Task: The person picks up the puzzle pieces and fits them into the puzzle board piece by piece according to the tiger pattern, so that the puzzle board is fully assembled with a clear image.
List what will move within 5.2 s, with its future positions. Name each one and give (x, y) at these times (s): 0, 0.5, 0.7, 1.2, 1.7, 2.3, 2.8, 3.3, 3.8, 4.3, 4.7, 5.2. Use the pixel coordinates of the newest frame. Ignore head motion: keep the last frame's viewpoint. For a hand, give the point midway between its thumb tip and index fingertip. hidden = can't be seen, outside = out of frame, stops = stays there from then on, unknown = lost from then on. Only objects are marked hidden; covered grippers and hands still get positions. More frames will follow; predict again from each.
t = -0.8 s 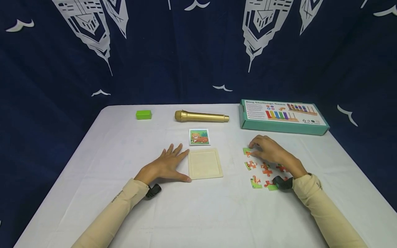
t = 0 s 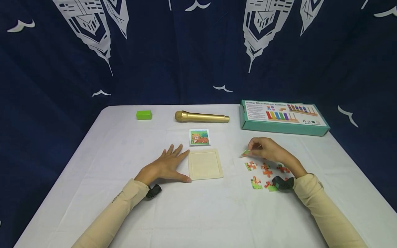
green and orange corner puzzle piece: (246, 154) (242, 151) (237, 150) (221, 151) (207, 156) (200, 156) (196, 158) stops
right hand: (254, 152) (249, 149) (245, 147) (227, 150) (214, 154) (207, 153) (203, 155) (203, 154) (202, 155) (202, 158) (204, 157) (235, 149)

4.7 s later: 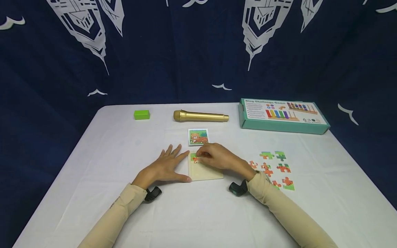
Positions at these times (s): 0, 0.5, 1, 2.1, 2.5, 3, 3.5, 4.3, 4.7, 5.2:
green and orange edge puzzle piece: (267, 155) hidden hidden (263, 154) (259, 152) (241, 148) (225, 150) (209, 152) (205, 154) (204, 155)
right hand: (203, 158) (235, 149) (260, 147) (271, 154) (268, 152) (250, 147) (234, 149) (219, 151) (215, 152) (213, 153)

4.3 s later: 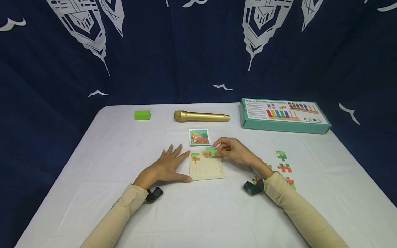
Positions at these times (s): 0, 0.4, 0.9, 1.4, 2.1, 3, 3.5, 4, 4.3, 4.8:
right hand: (219, 151) (216, 153) (213, 153) (213, 154) (212, 155) (213, 155) (229, 152) (255, 149) (269, 150) (286, 151)

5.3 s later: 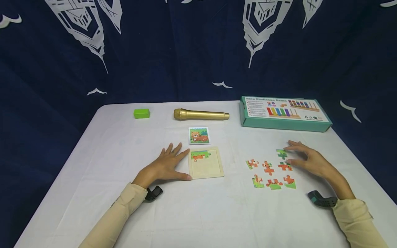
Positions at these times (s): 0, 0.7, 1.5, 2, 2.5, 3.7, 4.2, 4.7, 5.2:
green foliage corner puzzle piece: (282, 154) (282, 154) (281, 153) (282, 153) (284, 152) (266, 146) (252, 144) (237, 143) (227, 145)
right hand: (290, 156) (290, 157) (288, 154) (290, 153) (292, 151) (271, 143) (257, 142) (245, 141) (232, 142)

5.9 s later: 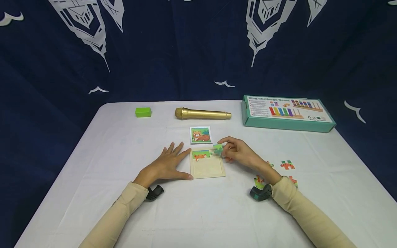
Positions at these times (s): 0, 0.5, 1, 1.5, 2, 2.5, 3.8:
right hand: (226, 148) (222, 151) (221, 151) (220, 152) (220, 153) (221, 154) (261, 160)

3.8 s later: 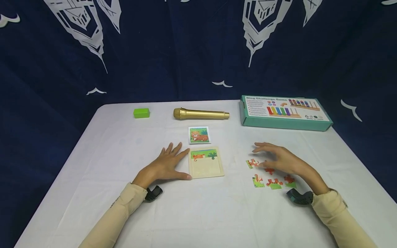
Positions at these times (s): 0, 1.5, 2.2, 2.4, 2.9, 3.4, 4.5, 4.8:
tiger face puzzle piece: (252, 163) (254, 159) (254, 153) (253, 152) (244, 148) (227, 151) (199, 161) (197, 161)
right hand: (259, 159) (262, 159) (260, 153) (258, 152) (250, 146) (235, 150) (207, 161) (205, 160)

